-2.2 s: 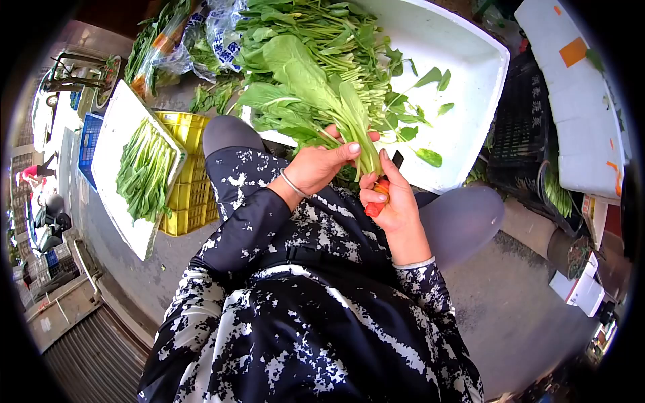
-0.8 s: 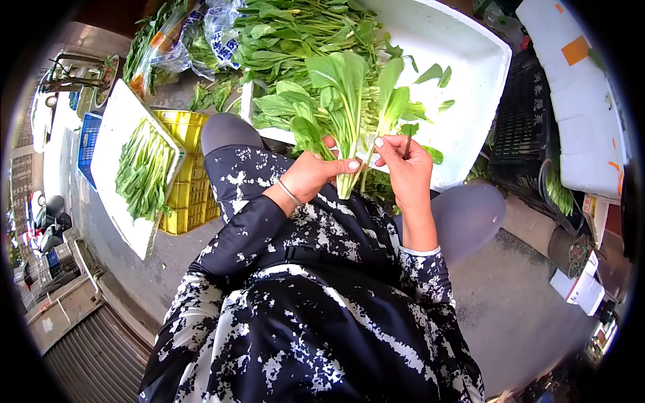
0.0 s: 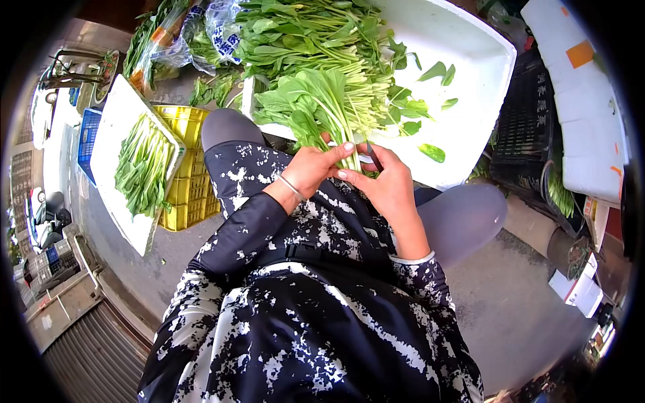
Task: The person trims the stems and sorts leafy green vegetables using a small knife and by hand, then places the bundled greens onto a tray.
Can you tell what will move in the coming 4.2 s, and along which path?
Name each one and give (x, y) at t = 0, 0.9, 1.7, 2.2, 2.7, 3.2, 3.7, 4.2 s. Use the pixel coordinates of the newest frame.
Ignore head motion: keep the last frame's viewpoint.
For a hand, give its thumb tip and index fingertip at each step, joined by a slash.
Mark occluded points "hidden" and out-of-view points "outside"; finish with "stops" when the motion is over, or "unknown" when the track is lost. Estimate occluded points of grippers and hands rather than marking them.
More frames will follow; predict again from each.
small knife with orange-red handle: (375, 160) (400, 176) (404, 162) (393, 166) (390, 165) (388, 165) (458, 169) (538, 179)
bunch of leafy greens: (326, 114) (368, 113) (326, 119) (325, 121) (317, 123) (321, 123) (324, 124) (366, 116)
single leafy stalk with long pale stem: hidden hidden hidden hidden hidden hidden (357, 143) (491, 128)
left hand: (348, 145)/(343, 141) (303, 134)/(313, 134) (359, 153)/(356, 151) (355, 151)/(355, 148) (344, 138)/(355, 140) (335, 131)/(356, 133) (355, 156)/(355, 139) (361, 161)/(363, 145)
right hand: (349, 168)/(364, 149) (395, 155)/(379, 154) (377, 156)/(377, 149) (364, 163)/(366, 156) (352, 164)/(360, 148) (365, 159)/(366, 151) (385, 151)/(390, 152) (548, 145)/(544, 147)

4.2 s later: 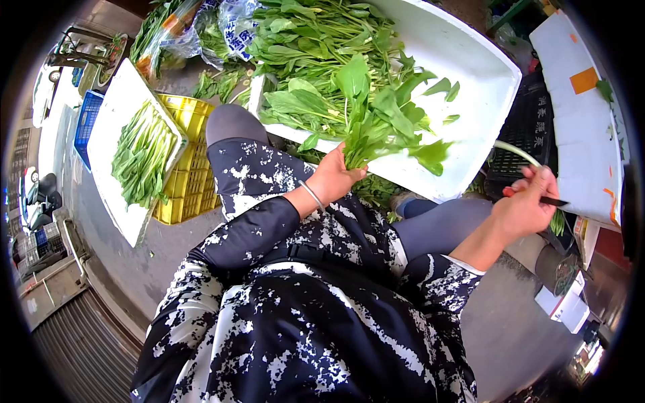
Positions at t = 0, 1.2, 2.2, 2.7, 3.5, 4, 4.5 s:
small knife with orange-red handle: (534, 197) (404, 164) (397, 137) (387, 135) (379, 134) (405, 156) (400, 170)
bunch of leafy greens: (375, 126) (336, 122) (116, 138) (140, 149) hidden hidden hidden
left hand: (367, 169)/(369, 154) (374, 143)/(388, 136) (127, 124)/(131, 85) (151, 120)/(143, 93) (346, 161)/(349, 157) (364, 136)/(368, 118) (375, 134)/(371, 125)
right hand: (546, 167)/(542, 168) (399, 139)/(390, 137) (366, 109)/(370, 97) (376, 138)/(389, 136) (366, 136)/(373, 135) (383, 144)/(385, 141) (404, 144)/(386, 142)

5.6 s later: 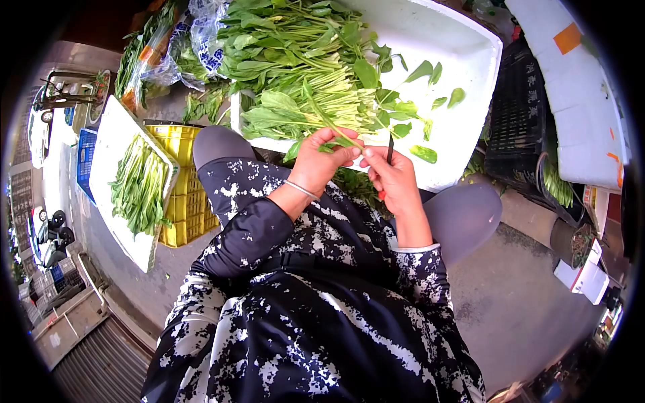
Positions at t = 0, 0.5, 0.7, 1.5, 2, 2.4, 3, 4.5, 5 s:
small knife with orange-red handle: (388, 161) (371, 136) (354, 129) (384, 151) (376, 170) (373, 176) (371, 107) (374, 97) (368, 127)
bunch of leafy greens: (328, 121) (301, 155) (297, 154) (303, 135) (298, 142) (296, 147) (247, 160) (232, 169) (232, 162)
loose handful of leafy greens: hidden hidden hidden hidden hidden hidden hidden (279, 76) (302, 106)
left hand: (357, 149)/(354, 136) (315, 161)/(313, 146) (312, 163)/(311, 147) (334, 139)/(334, 137) (349, 135)/(351, 129) (343, 139)/(346, 135) (297, 158)/(291, 148) (274, 167)/(267, 156) (275, 165)/(270, 156)
right hand: (368, 150)/(364, 155) (356, 134)/(360, 125) (348, 132)/(351, 125) (356, 148)/(356, 141) (402, 143)/(368, 133) (373, 147)/(360, 137) (361, 112)/(363, 100) (347, 77)/(350, 76) (353, 113)/(349, 115)

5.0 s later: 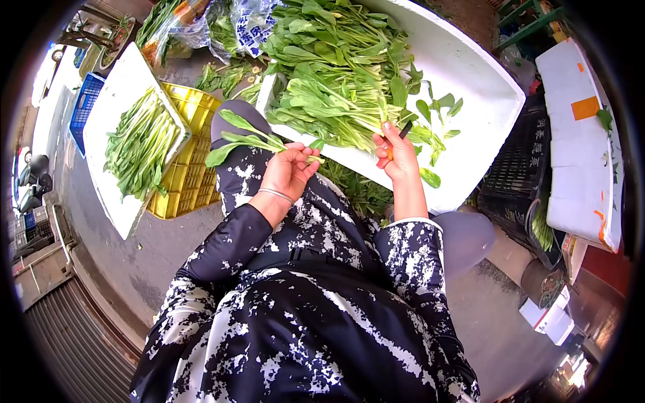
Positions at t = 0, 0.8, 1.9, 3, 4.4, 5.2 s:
small knife with orange-red handle: (395, 143) hidden (399, 168) (416, 196) (436, 177) (343, 107)
bunch of leafy greens: (260, 142) (311, 125) (331, 129) (330, 116) (292, 142) (291, 148)
left hand: (304, 156)/(300, 146) (348, 140)/(351, 143) (369, 125)/(374, 120) (389, 148)/(387, 132) (338, 180)/(343, 156) (328, 212)/(330, 201)
right hand: (385, 126)/(379, 127) (359, 159)/(361, 147) (397, 172)/(406, 139) (422, 183)/(422, 161) (434, 157)/(431, 150) (330, 104)/(336, 100)

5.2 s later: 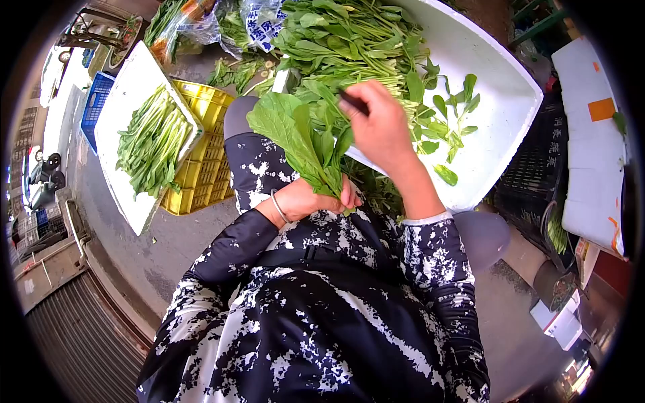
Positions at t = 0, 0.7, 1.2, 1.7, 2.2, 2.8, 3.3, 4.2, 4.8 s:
small knife with orange-red handle: (358, 105) (377, 138) (406, 168) (397, 194) (396, 193) (408, 177) (494, 225) (397, 139) (415, 171)
bunch of leafy greens: (305, 146) (270, 148) (334, 131) (333, 135) (328, 138) (328, 133) (447, 116) (285, 148) (347, 120)
left hand: (343, 212)/(344, 200) (314, 156)/(316, 151) (377, 154)/(379, 150) (378, 142)/(380, 136) (379, 148)/(381, 142) (383, 164)/(380, 152) (434, 158)/(422, 141) (320, 157)/(323, 149) (391, 148)/(387, 138)
right hand: (344, 101)/(351, 97) (369, 141)/(373, 133) (388, 160)/(379, 159) (404, 175)/(396, 155) (407, 169)/(401, 151) (393, 171)/(388, 170) (519, 209)/(511, 208) (390, 143)/(394, 134) (397, 166)/(397, 162)

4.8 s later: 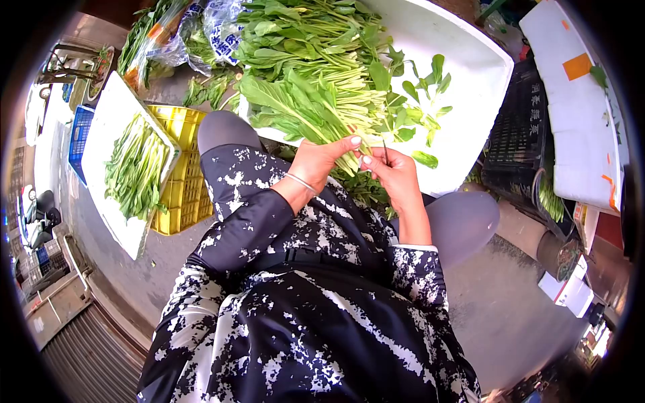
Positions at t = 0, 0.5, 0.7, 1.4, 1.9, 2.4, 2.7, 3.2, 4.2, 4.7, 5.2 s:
small knife with orange-red handle: (385, 158) (372, 180) (372, 183) (371, 97) (371, 121) (375, 181) (373, 183) (377, 95) (380, 94) (409, 170) (379, 159)
bunch of leafy greens: (307, 119) (296, 131) (293, 134) (257, 139) (275, 137) (293, 132) (298, 133) (266, 138) (279, 139) (311, 138) (315, 143)
left hand: (355, 139)/(351, 130) (349, 137)/(350, 134) (343, 141)/(345, 137) (297, 145)/(298, 129) (319, 147)/(317, 141) (341, 142)/(338, 134) (351, 145)/(347, 134) (314, 144)/(306, 130) (320, 145)/(314, 142) (349, 140)/(354, 138) (348, 139)/(357, 142)
right hand: (365, 156)/(366, 153) (377, 157)/(360, 152) (376, 156)/(359, 151) (363, 101)/(367, 93) (354, 128)/(362, 124) (390, 154)/(366, 144) (378, 159)/(367, 141) (363, 87)/(368, 90) (363, 92)/(366, 90) (389, 154)/(388, 145) (381, 161)/(380, 139)

